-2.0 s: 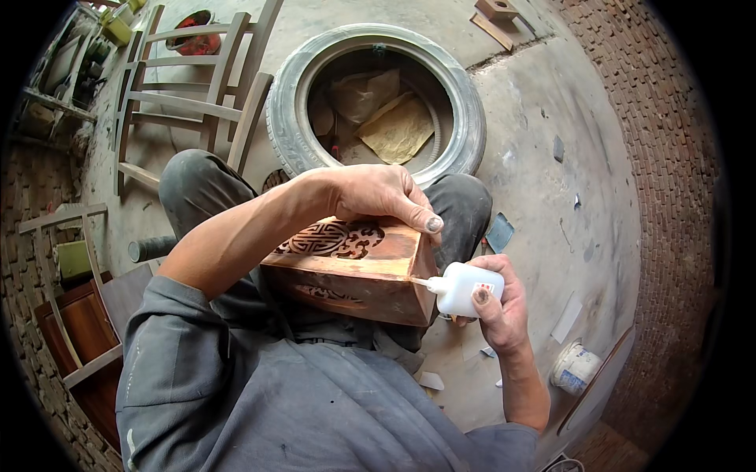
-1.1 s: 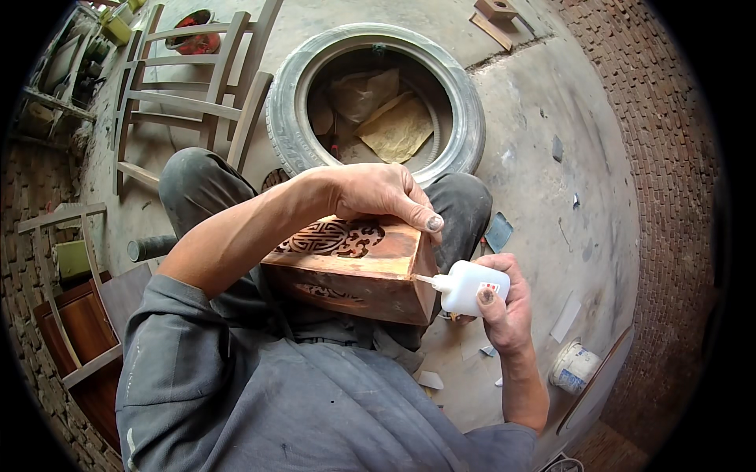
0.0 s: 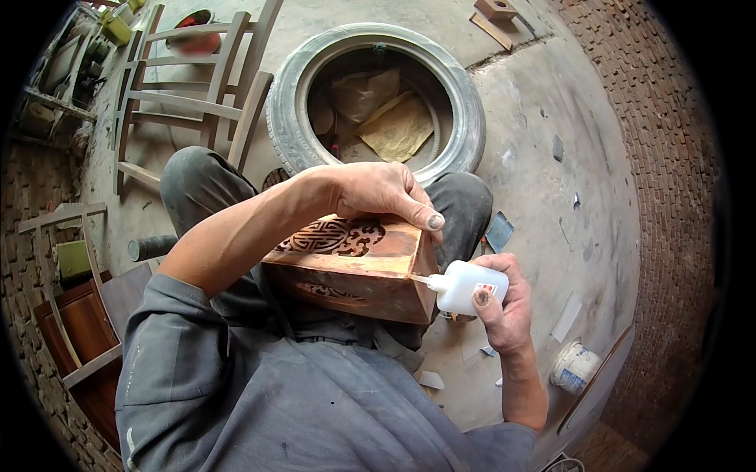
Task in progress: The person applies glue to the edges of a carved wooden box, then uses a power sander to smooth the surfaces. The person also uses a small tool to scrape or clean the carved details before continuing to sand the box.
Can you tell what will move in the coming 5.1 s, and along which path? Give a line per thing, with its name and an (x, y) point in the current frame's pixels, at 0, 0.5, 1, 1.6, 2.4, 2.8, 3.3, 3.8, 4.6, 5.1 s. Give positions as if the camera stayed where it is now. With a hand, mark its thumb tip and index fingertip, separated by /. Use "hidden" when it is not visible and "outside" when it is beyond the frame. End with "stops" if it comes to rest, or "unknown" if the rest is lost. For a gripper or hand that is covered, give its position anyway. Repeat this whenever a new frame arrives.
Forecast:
carved wooden box: (352, 265) (353, 265) (353, 266) (354, 266) (356, 266) (357, 265) (358, 262) (383, 263) (327, 204) (336, 214)
white glue bottle: (470, 288) (471, 290) (472, 290) (473, 289) (475, 292) (466, 296) (465, 293) (502, 265) hidden hidden
left hand: (436, 229)/(432, 236) (436, 230)/(432, 237) (438, 230)/(432, 237) (437, 230)/(433, 237) (438, 230)/(434, 239) (433, 230)/(432, 236) (431, 224)/(429, 233) (398, 243)/(409, 230) (324, 140)/(332, 154) (328, 154)/(336, 167)
right hand: (476, 293)/(475, 266) (476, 292)/(475, 266) (474, 294)/(474, 269) (475, 293)/(475, 267) (480, 295)/(478, 273) (471, 299)/(469, 274) (471, 298)/(465, 273) (502, 285)/(502, 257) (436, 264)/(443, 262) (452, 268)/(460, 263)

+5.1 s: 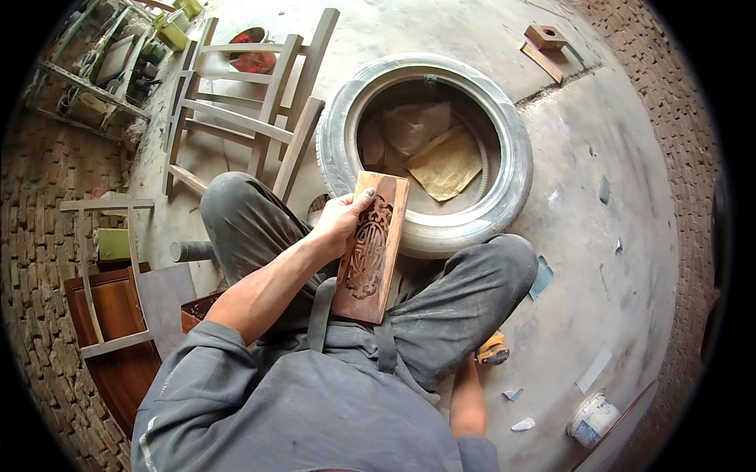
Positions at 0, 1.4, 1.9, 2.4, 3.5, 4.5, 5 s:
carved wooden box: (371, 248) (376, 249) (359, 243) (352, 236) (360, 240) (380, 251) (379, 250)
small wooden-handled chisel: hidden hidden hidden hidden (467, 341) (410, 249) (408, 250)
left hand: (369, 188)/(376, 202) (375, 194)/(388, 200) (357, 189)/(370, 200) (349, 184)/(363, 193) (361, 187)/(374, 196) (378, 198)/(391, 206) (378, 197)/(391, 205)
right hand: (483, 309)/(492, 304) (363, 244)/(399, 206) (542, 302)/(549, 292) (475, 319)/(472, 319) (461, 336)/(463, 339) (411, 271)/(408, 237) (410, 273)/(406, 237)

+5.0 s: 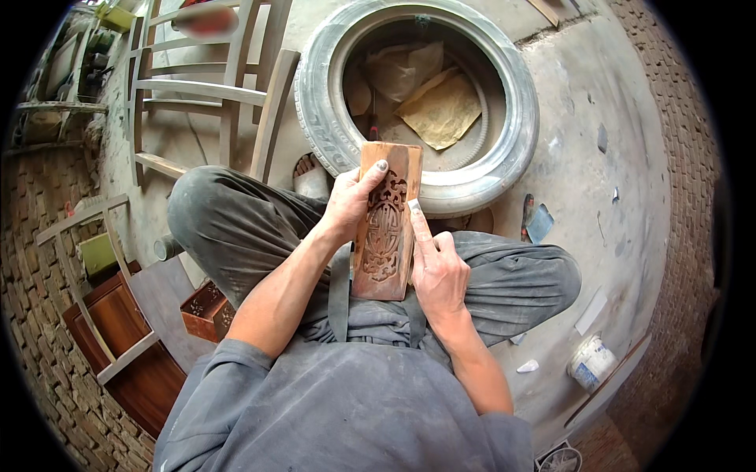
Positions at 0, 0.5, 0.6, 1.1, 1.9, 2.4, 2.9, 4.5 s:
carved wooden box: (386, 222) (386, 221) (386, 221) (386, 221) (385, 221) (385, 223) (385, 223) (398, 210)
small wooden-handled chisel: (419, 221) (421, 216) (421, 217) (419, 217) (422, 190) (425, 178) (423, 169) (478, 254)
left hand: (380, 163)/(394, 169) (382, 163)/(395, 170) (382, 164)/(395, 171) (382, 164)/(394, 172) (380, 164)/(393, 171) (381, 166)/(393, 171) (380, 166)/(391, 170) (384, 255)/(388, 248)
right hand: (423, 245)/(417, 208) (424, 240)/(419, 206) (424, 239)/(419, 204) (421, 236)/(418, 202) (424, 213)/(422, 178) (423, 201)/(424, 167) (425, 188)/(425, 153) (473, 265)/(482, 232)

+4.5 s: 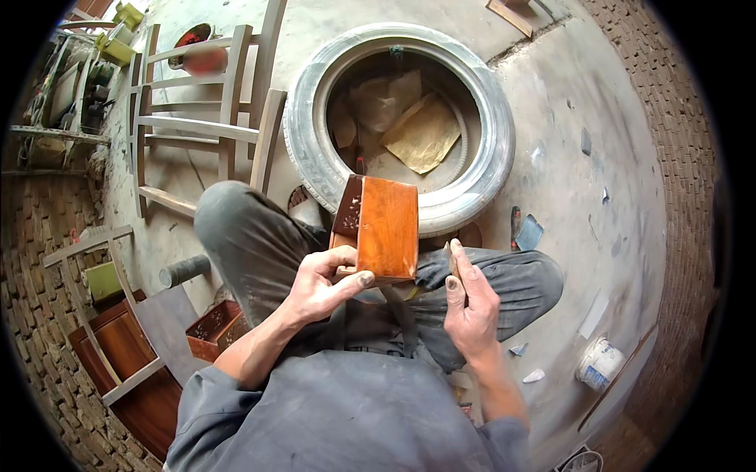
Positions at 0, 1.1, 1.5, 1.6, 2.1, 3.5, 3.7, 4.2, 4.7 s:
carved wooden box: (377, 230) (379, 251) (383, 272) (387, 275) (396, 272) (390, 272) (390, 273) (363, 297) (362, 304)
small wooden-handled chisel: (452, 264) (437, 318) (450, 328) (452, 327) (456, 311) (462, 302) (461, 301) (447, 341) (435, 349)
left hand: (365, 270)/(370, 264) (394, 308)/(391, 278) (390, 285)/(397, 267) (392, 284)/(398, 264) (397, 284)/(401, 260) (394, 277)/(398, 254) (396, 277)/(399, 253) (382, 303)/(385, 287) (361, 309)/(369, 290)
right hand: (449, 275)/(454, 243) (438, 339)/(427, 303) (446, 348)/(444, 312) (445, 345)/(446, 311) (451, 333)/(453, 294) (470, 320)/(448, 290) (469, 318)/(447, 289) (449, 352)/(431, 332) (440, 359)/(420, 340)

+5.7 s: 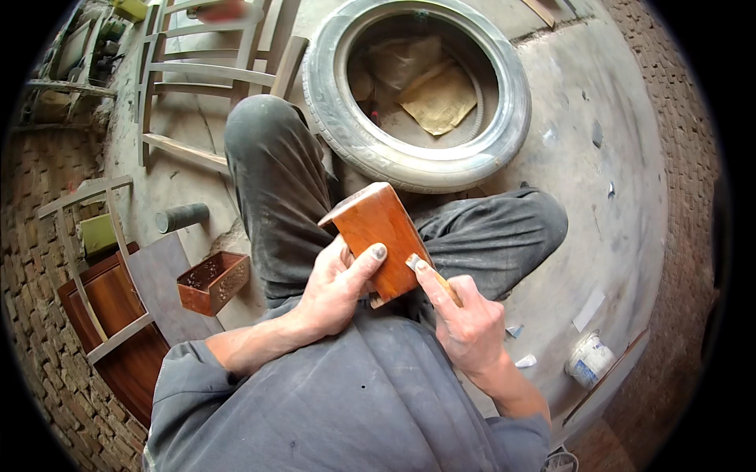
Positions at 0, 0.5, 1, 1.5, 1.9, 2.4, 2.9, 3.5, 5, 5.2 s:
carved wooden box: (377, 242) (377, 237) (375, 239) (382, 240) (383, 239) (371, 220) (393, 191) (414, 151) (408, 142) (400, 152)
small wooden-handled chisel: (437, 281) (449, 286) (439, 277) (437, 269) (428, 251) (445, 268) (469, 216) (494, 137) (442, 263) hidden
left hand: (381, 246)/(389, 231) (377, 241)/(384, 222) (379, 243)/(386, 225) (385, 246)/(393, 226) (389, 245)/(394, 225) (358, 210)/(377, 203) (380, 196)/(406, 181) (443, 164)/(448, 156) (356, 133)/(381, 121) (377, 154)/(395, 143)
right hand: (447, 301)/(424, 268) (454, 303)/(432, 270) (448, 297)/(426, 264) (447, 288)/(421, 254) (442, 279)/(416, 241) (455, 281)/(439, 246) (426, 220)/(457, 178) (475, 131)/(459, 126) (445, 267)/(462, 275) (476, 280)/(502, 284)

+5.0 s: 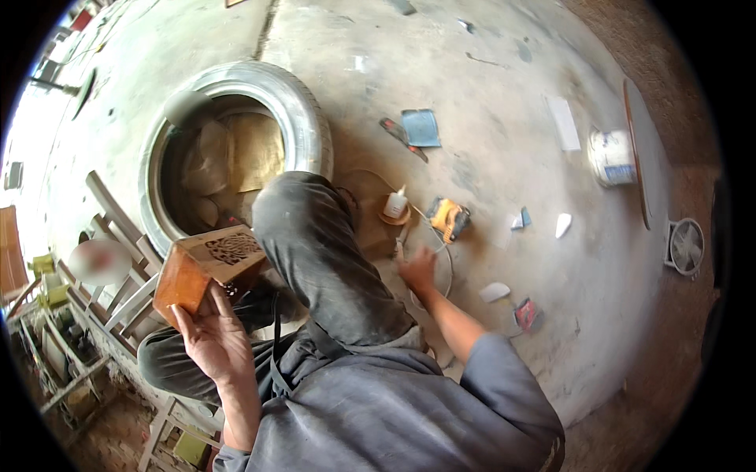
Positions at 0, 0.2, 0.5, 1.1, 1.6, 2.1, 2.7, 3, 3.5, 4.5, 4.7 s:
carved wooden box: (210, 267) (200, 290) (199, 314) (233, 323) (219, 322) (217, 317) (212, 322) (211, 319) (210, 323) (189, 308) (207, 288)
yellow and black power sander: (448, 219) (457, 219) (469, 213) (538, 165) (257, 325) (253, 329) (187, 338) (217, 349) (178, 357) (232, 358) (209, 335)
left hand: (174, 308)/(183, 279) (189, 310)/(198, 284) (184, 316)/(192, 291) (175, 303)/(187, 284) (179, 307)/(193, 293) (181, 302)/(197, 286) (186, 308)/(199, 294) (184, 309)/(199, 293) (190, 312)/(200, 294) (168, 297)/(190, 284) (190, 280)/(220, 273)
right hand: (405, 251)/(427, 240) (446, 227)/(471, 206) (470, 212)/(490, 198) (570, 209)/(585, 115) (289, 358)/(225, 330) (284, 359)/(225, 337) (216, 364)/(146, 348) (243, 372)/(179, 357) (203, 379)/(135, 365) (258, 384)/(182, 366) (227, 359)/(148, 337)

